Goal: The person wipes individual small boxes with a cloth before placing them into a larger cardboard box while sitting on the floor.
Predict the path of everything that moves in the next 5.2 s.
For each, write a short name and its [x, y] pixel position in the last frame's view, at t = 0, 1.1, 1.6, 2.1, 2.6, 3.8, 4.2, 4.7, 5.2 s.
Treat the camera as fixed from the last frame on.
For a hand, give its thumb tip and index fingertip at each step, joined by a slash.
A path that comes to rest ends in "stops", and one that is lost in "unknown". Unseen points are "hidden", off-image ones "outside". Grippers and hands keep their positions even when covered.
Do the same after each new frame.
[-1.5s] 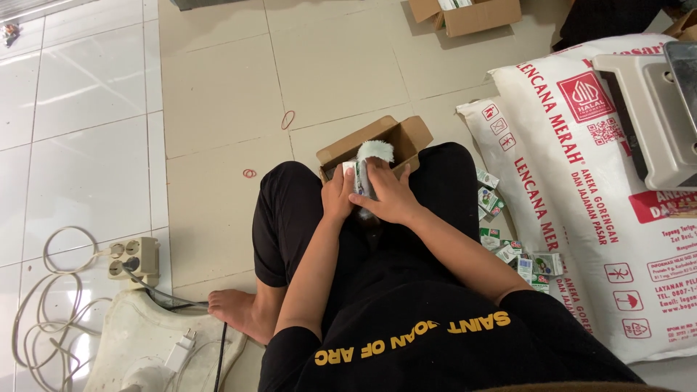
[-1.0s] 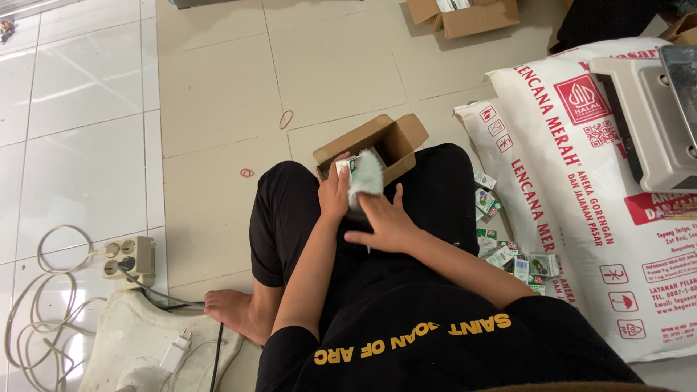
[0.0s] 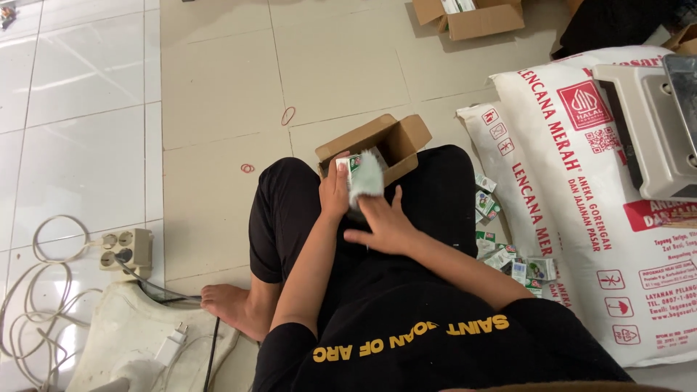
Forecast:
right hand: [344, 235]/[357, 198] [344, 234]/[356, 202] [341, 216]/[359, 184] [348, 240]/[358, 212] [350, 240]/[356, 207] [344, 224]/[359, 196] [334, 227]/[350, 208] [339, 231]/[352, 204] [344, 223]/[357, 196]

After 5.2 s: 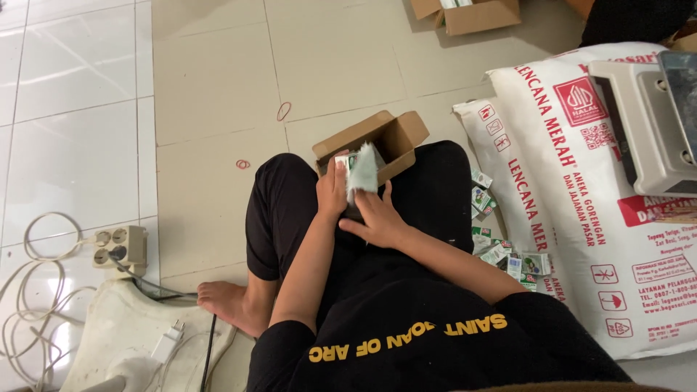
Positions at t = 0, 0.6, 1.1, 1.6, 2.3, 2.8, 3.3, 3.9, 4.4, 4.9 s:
fluffy pale green cloth: [363, 172] [366, 164] [370, 162] [371, 159] [369, 158] [373, 162] [364, 182] [361, 182] [370, 159] [363, 164]
right hand: [340, 224]/[353, 197] [340, 210]/[354, 187] [346, 214]/[359, 195] [341, 210]/[356, 184] [344, 211]/[355, 178] [347, 211]/[360, 185] [348, 233]/[352, 189] [342, 236]/[350, 196] [337, 211]/[355, 177] [337, 213]/[348, 184]

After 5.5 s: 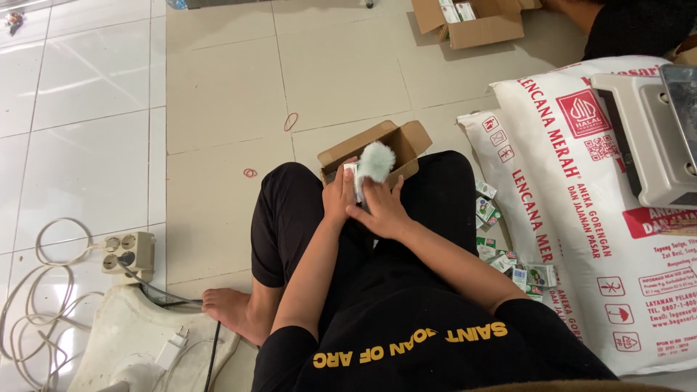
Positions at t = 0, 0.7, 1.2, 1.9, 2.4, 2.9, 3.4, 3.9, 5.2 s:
fluffy pale green cloth: [376, 163] [372, 172] [372, 181] [371, 182] [371, 190] [381, 164] [370, 189] [367, 192] [374, 175]
right hand: [345, 210]/[361, 181] [350, 223]/[359, 191] [355, 230]/[360, 192] [357, 239]/[365, 203] [359, 248]/[359, 202] [350, 216]/[364, 179] [353, 245]/[361, 212] [355, 245]/[357, 204] [349, 224]/[364, 191]

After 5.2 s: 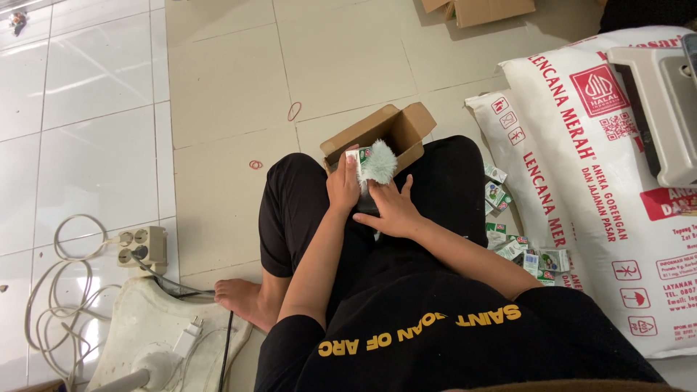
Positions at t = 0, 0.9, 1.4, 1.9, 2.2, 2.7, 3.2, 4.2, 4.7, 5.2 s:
fluffy pale green cloth: [378, 164] [373, 164] [379, 152] [374, 158] [383, 155] [374, 161] [388, 150] [379, 181] [377, 180] [377, 148]
right hand: [354, 215]/[368, 182] [351, 220]/[363, 185] [351, 201]/[367, 169] [349, 216]/[360, 182] [357, 205]/[369, 178] [353, 214]/[363, 179] [356, 199]/[374, 163] [365, 228]/[373, 208] [360, 227]/[371, 208] [348, 203]/[364, 165]

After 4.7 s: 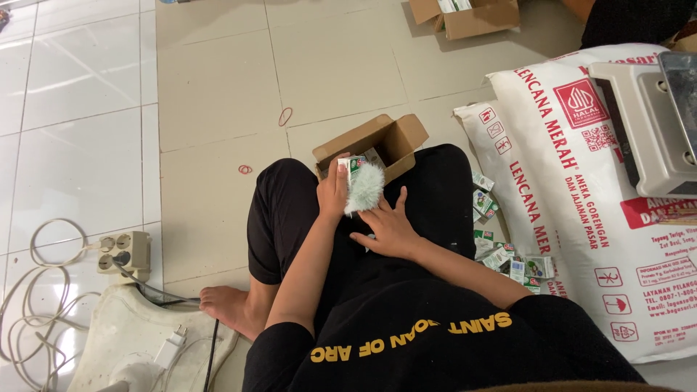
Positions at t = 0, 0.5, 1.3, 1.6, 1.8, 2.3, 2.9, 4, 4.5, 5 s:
fluffy pale green cloth: [365, 187] [365, 156] [358, 167] [369, 168] [367, 158] [369, 165] [366, 162] [365, 172] [362, 176] [358, 181]
right hand: [348, 234]/[359, 215] [336, 210]/[353, 172] [333, 222]/[350, 200] [343, 217]/[357, 190] [339, 204]/[354, 173] [344, 212]/[358, 188] [341, 209]/[356, 186] [342, 227]/[357, 203] [343, 230]/[352, 194] [343, 235]/[348, 200]

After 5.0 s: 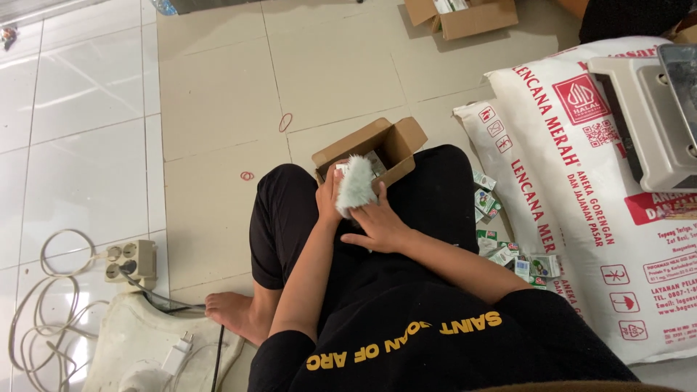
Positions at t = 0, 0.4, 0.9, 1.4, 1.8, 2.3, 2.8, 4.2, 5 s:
small white and green carton: [342, 173] [344, 178] [342, 177] [343, 179] [346, 179] [346, 176] [345, 177] [353, 179] [358, 172]
fluffy pale green cloth: [355, 185] [360, 170] [359, 167] [360, 167] [366, 181] [363, 177] [363, 180] [365, 181] [381, 172]
left hand: [334, 171]/[347, 163] [335, 171]/[346, 162] [334, 170]/[345, 160] [335, 171]/[345, 160] [334, 169]/[346, 159] [338, 170]/[341, 163] [335, 170]/[345, 182] [369, 187]/[353, 173] [369, 180]/[351, 172]
right hand: [341, 239]/[346, 203] [338, 222]/[350, 189] [341, 218]/[353, 188] [340, 216]/[352, 186] [352, 229]/[359, 200] [344, 226]/[353, 198] [347, 231]/[355, 203] [370, 165]/[363, 170] [377, 166]/[382, 172]

